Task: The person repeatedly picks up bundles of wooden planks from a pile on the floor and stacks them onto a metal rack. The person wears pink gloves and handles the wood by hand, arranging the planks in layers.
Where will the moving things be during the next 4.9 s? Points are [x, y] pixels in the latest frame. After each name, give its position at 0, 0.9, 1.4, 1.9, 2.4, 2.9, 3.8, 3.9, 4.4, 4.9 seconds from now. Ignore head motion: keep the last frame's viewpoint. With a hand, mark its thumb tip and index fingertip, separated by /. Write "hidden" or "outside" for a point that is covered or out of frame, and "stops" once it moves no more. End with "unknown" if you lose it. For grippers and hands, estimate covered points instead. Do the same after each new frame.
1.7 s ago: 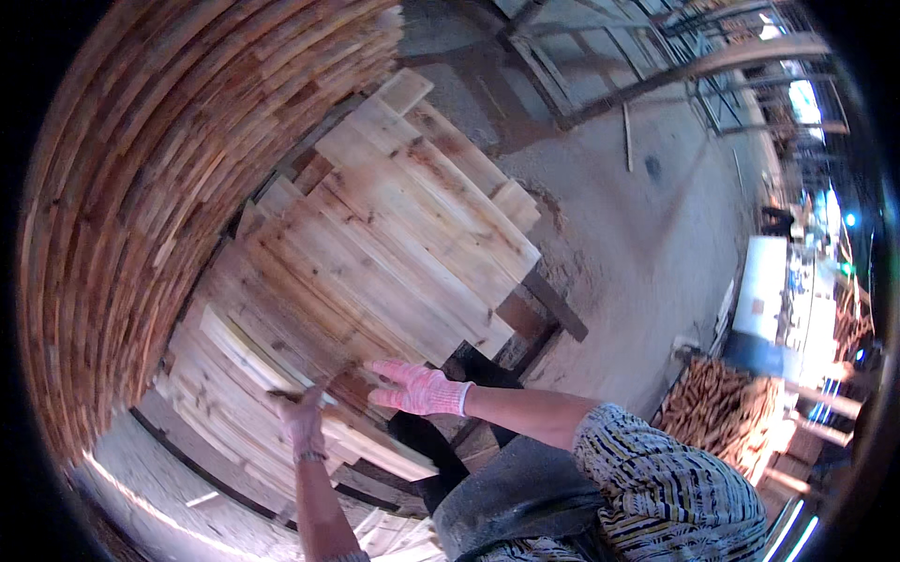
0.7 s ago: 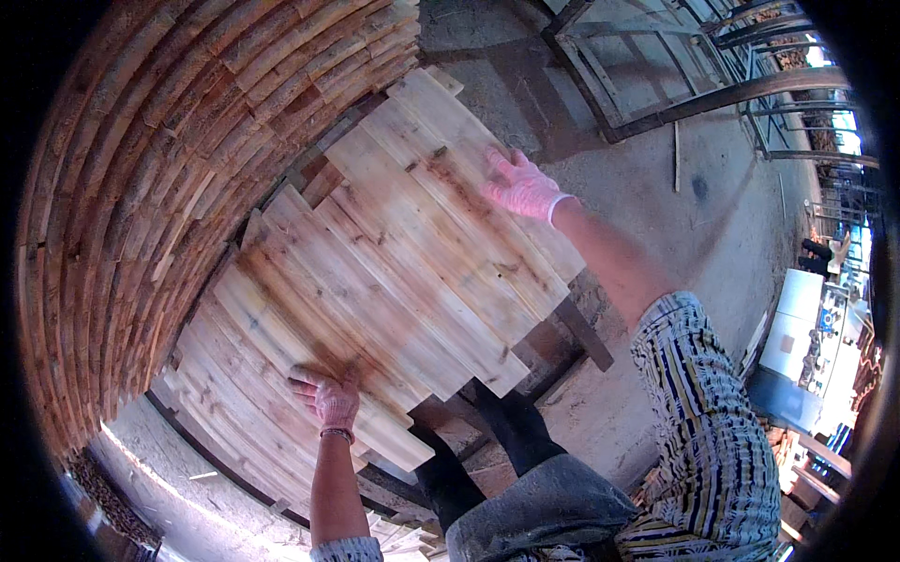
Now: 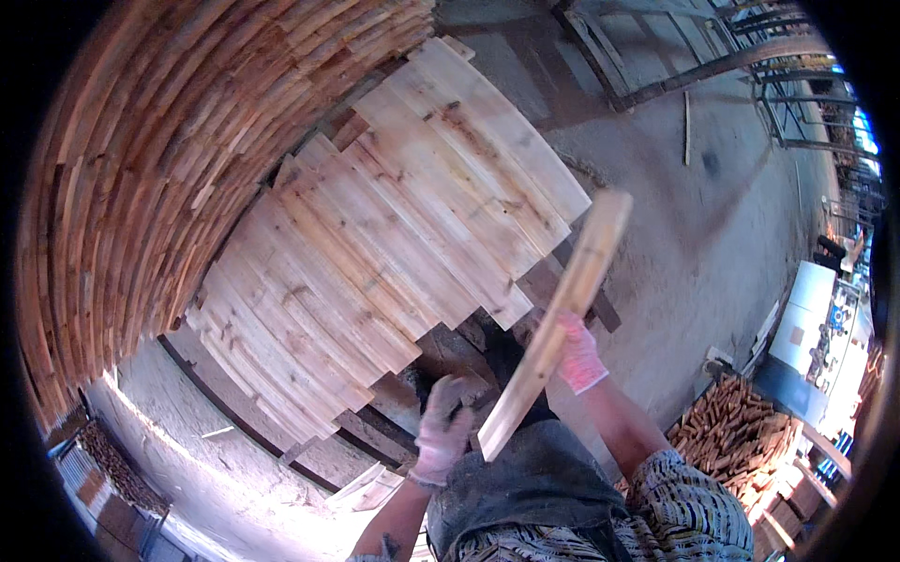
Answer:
tan wooden plank: [558, 323] [479, 307] [347, 436] [364, 403] [249, 454] hidden hidden hidden hidden hidden
left hand: [467, 414]/[451, 382] [420, 444]/[397, 429] [356, 424]/[364, 415] [328, 409]/[347, 391] [269, 512]/[274, 480] outside/[280, 556] [475, 497]/[482, 489] [457, 505]/[466, 501] [431, 521]/[437, 527] [401, 485]/[420, 499]
right hand: [556, 313]/[545, 310] [492, 269]/[487, 269] [398, 434]/[384, 417] [491, 418]/[487, 398] [445, 498]/[411, 463] unknown

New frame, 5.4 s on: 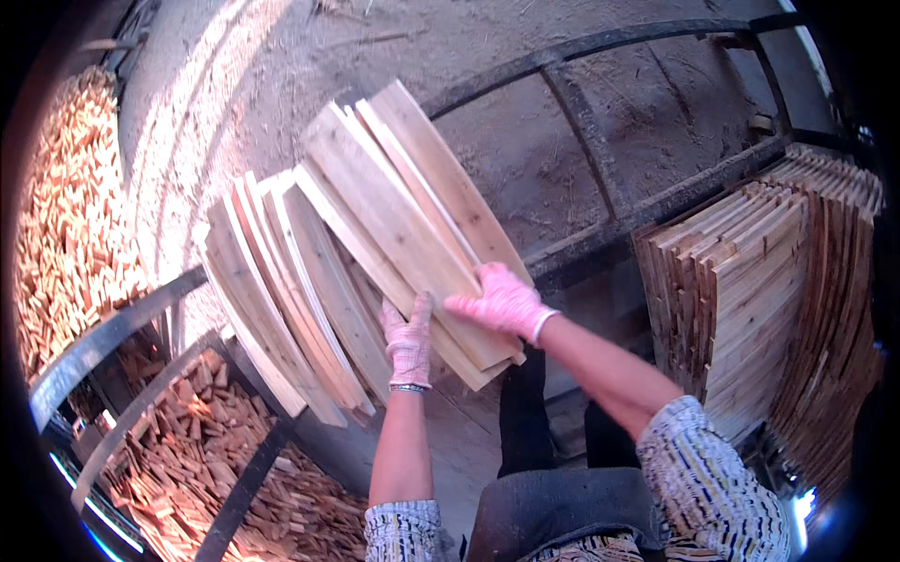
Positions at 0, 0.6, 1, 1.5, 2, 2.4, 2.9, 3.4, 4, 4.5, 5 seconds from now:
pair of wooden planks: [390, 278] [542, 399] [640, 374] [759, 334] [759, 298] [768, 270] [765, 264] [776, 275] stops
pale wooden plank: [408, 236] [580, 370] [726, 377] [726, 403] [722, 408] [743, 416] [760, 397] [773, 393] stops
knotty wooden plank: [443, 211] [582, 383] [678, 391] [731, 392] [730, 397] [732, 397] [732, 397] [732, 397] [718, 331] [713, 325] [686, 341]
knotty wooden plank: [426, 228] [584, 392] [684, 401] [736, 402] [736, 406] [733, 413] [733, 413] [733, 413] [725, 366] [728, 364] [700, 429]
left hand: [431, 293]/[398, 290] [537, 409]/[524, 383] [631, 427]/[618, 380] [755, 349]/[773, 335] [752, 322]/[776, 292] [766, 285]/[786, 271] [764, 274]/[782, 267] [770, 290]/[792, 276] [672, 453]/[688, 428] [684, 412]/[704, 382] [673, 366]/[712, 327]
right hand: [450, 305]/[484, 271] [579, 444]/[572, 414] [688, 463]/[694, 420] [702, 442]/[722, 421] [688, 433]/[720, 414] [718, 439]/[740, 420] [741, 415]/[757, 395] [722, 416]/[745, 392] [703, 404]/[733, 373] [703, 407]/[734, 378] [682, 454]/[703, 432]

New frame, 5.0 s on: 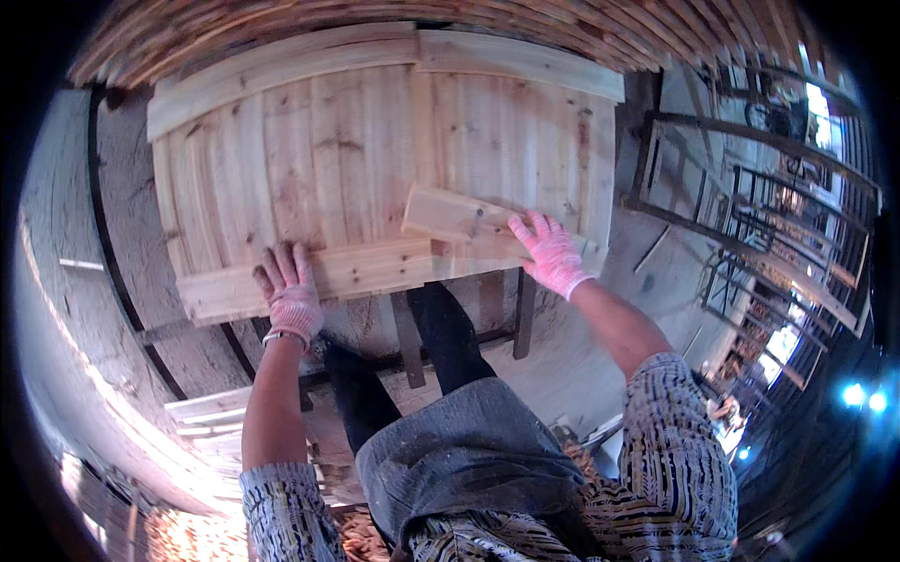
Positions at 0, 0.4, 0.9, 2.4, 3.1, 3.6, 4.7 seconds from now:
knotty wooden plank: [307, 278] [301, 277] [257, 287] hidden hidden hidden [276, 293]
knotty wooden plank: [503, 230] [528, 247] [489, 239] hidden hidden hidden [526, 255]
bundle of wooden planks: [256, 482] [256, 482] [256, 482] [257, 497] [235, 483] [245, 494] [362, 178]
pale wooden plank: hidden hidden hidden [251, 484] [229, 463] [261, 459] [428, 167]
pale wooden plank: hidden hidden hidden [232, 485] [213, 460] [264, 458] [501, 153]
left hand: [330, 304]/[293, 245] [325, 309]/[287, 249] [316, 266]/[297, 234] [316, 485]/[328, 475] [251, 462]/[269, 476] [301, 501]/[292, 473] [417, 282]/[393, 246]
right hand: [534, 265]/[518, 221] [548, 249]/[523, 229] [555, 258]/[535, 221] [283, 496]/[254, 473] [245, 470]/[221, 435] [308, 500]/[299, 444] [441, 250]/[441, 209]

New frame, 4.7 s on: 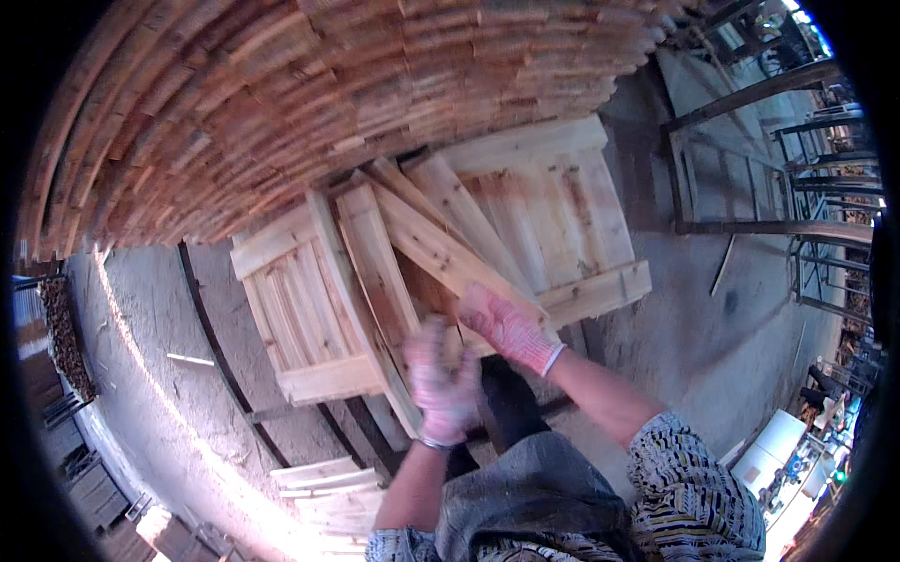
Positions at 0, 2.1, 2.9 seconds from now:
bundle of wooden planks: [394, 281] [303, 292] [278, 302]
pale wooden plank: [450, 260] [485, 247] [485, 247]
left hand: [455, 344]/[430, 321] [325, 328]/[296, 314] [290, 323]/[266, 317]
right hand: [468, 318]/[470, 288] [357, 337]/[364, 292] [327, 336]/[337, 304]

